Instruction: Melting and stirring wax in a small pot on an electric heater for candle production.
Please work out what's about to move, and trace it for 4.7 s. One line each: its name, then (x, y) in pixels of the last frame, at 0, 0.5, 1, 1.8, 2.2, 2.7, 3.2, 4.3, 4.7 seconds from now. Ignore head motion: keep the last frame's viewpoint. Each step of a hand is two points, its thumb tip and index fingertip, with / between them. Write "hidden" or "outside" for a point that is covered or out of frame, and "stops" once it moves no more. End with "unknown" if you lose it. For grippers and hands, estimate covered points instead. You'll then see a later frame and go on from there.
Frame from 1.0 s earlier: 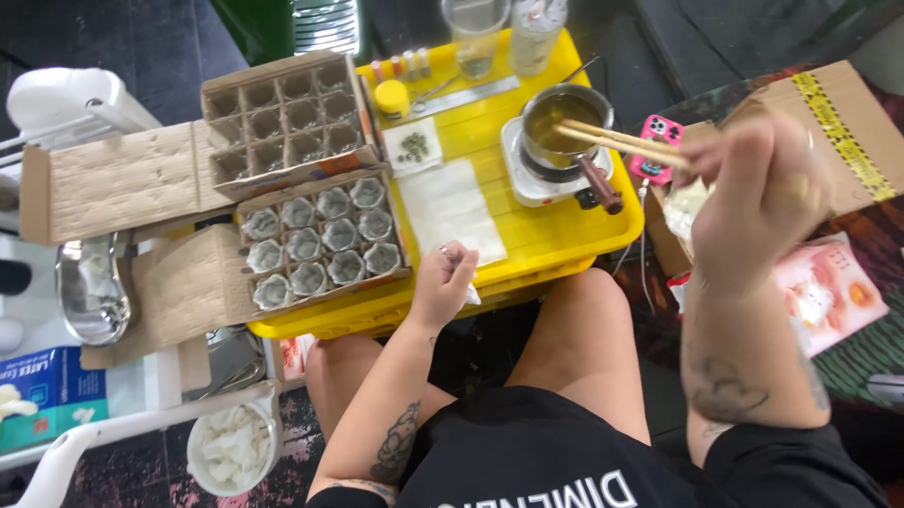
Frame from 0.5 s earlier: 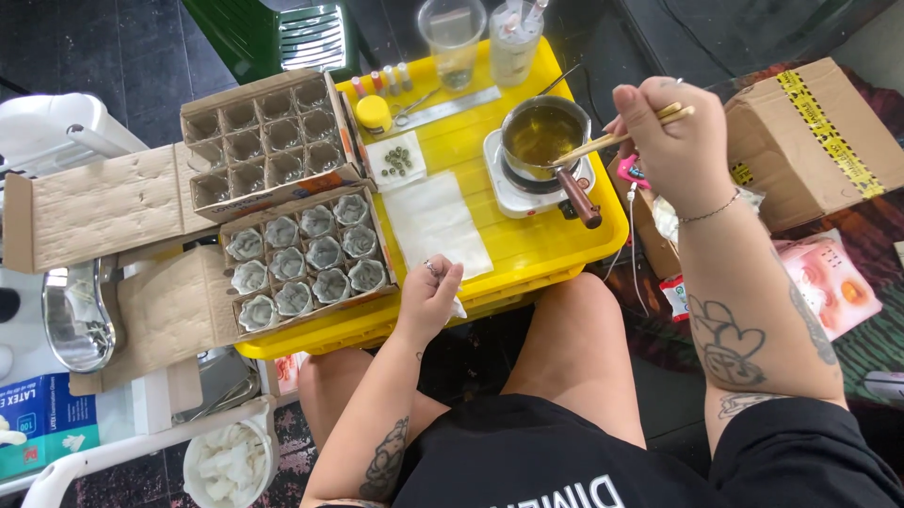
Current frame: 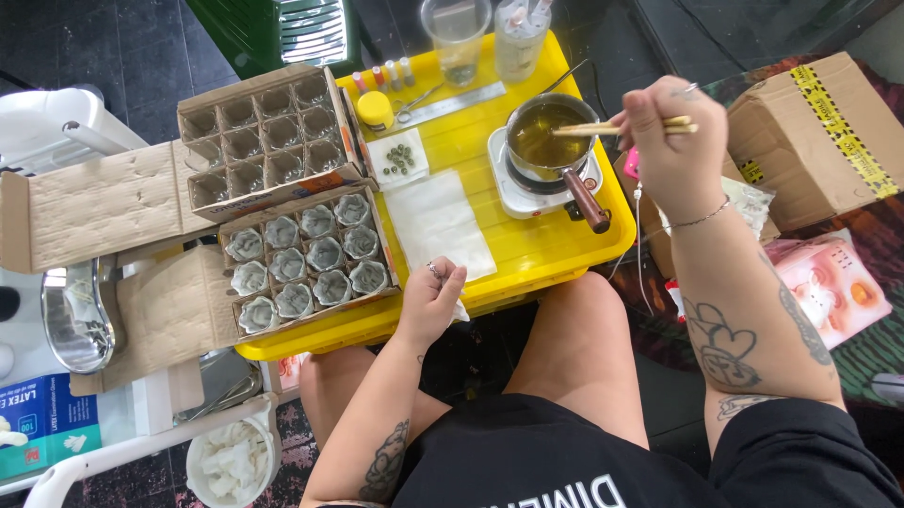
pair of wooden chopsticks: (624, 128) (617, 134) (596, 119) (616, 119) (622, 134) (586, 129) (631, 137) (634, 122) (644, 133)
right hand: (629, 95)/(630, 135) (610, 83)/(608, 112) (587, 86)/(585, 108) (603, 98)/(609, 112) (614, 91)/(609, 114) (581, 87)/(579, 106) (647, 86)/(655, 86) (649, 77)/(654, 83) (650, 83)/(641, 114)

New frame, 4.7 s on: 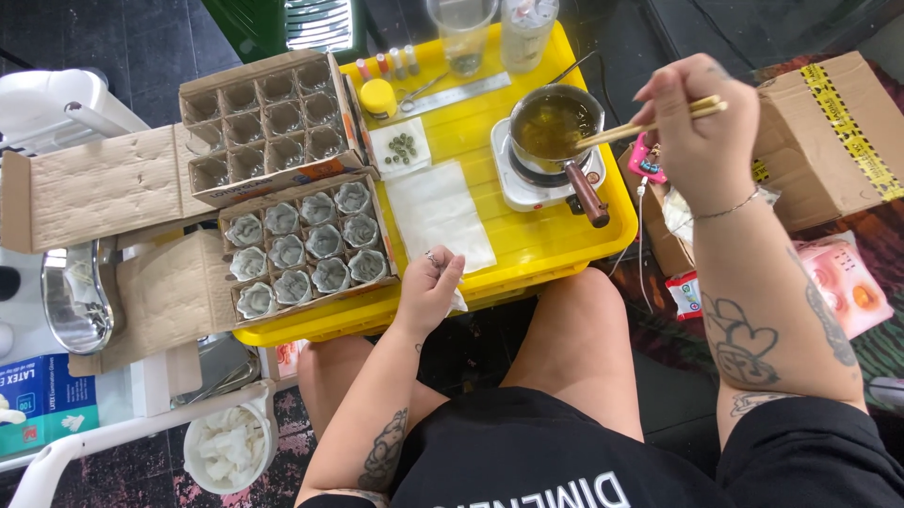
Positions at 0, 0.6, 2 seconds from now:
pair of wooden chopsticks: (650, 124) (631, 106) (632, 136)
right hand: (657, 73)/(647, 105) (639, 70)/(633, 87) (659, 113)/(678, 101)

